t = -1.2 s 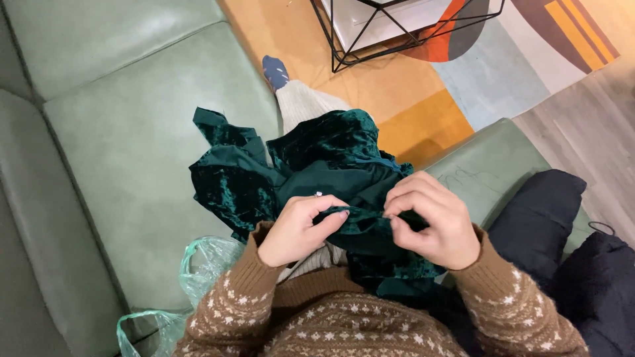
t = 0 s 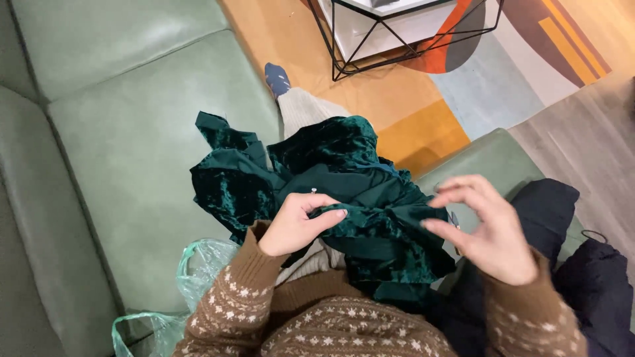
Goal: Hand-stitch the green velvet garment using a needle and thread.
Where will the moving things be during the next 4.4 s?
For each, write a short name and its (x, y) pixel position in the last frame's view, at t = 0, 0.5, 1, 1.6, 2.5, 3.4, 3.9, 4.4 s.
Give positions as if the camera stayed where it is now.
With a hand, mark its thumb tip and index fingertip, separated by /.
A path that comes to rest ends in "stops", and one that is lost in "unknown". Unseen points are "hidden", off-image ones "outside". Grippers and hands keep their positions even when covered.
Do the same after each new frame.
dark green velvet garment: (332, 198) (334, 198) (332, 198) (332, 198) (334, 182) (317, 204) (287, 214) (304, 190)
left hand: (343, 214)/(349, 214) (329, 214)/(335, 204) (310, 216)/(326, 220) (297, 204)/(308, 189) (380, 209)/(379, 214) (253, 234)/(262, 224) (234, 211)/(233, 200) (181, 212)/(191, 205)
right hand: (427, 226)/(434, 208) (413, 197)/(400, 206) (384, 199)/(379, 192) (392, 216)/(393, 209) (396, 226)/(392, 204) (422, 201)/(424, 188) (347, 157)/(352, 163) (475, 49)/(452, 67)

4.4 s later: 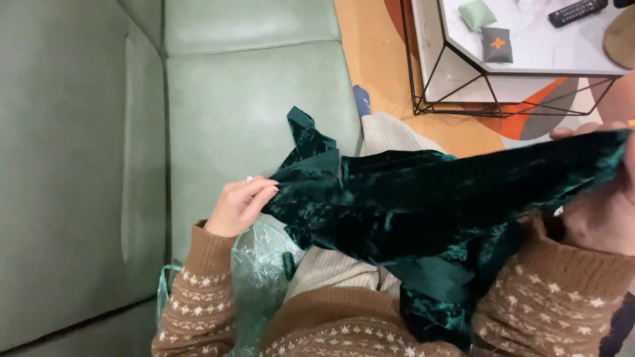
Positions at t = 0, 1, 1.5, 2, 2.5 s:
left hand: (274, 191)/(280, 188) (306, 202)/(311, 185) (289, 200)/(298, 199) (319, 195)/(323, 176) (353, 196)/(357, 188)
right hand: outside/(598, 147) (528, 183)/(524, 190) (564, 179)/(538, 211) (553, 188)/(530, 198) (574, 196)/(552, 202)

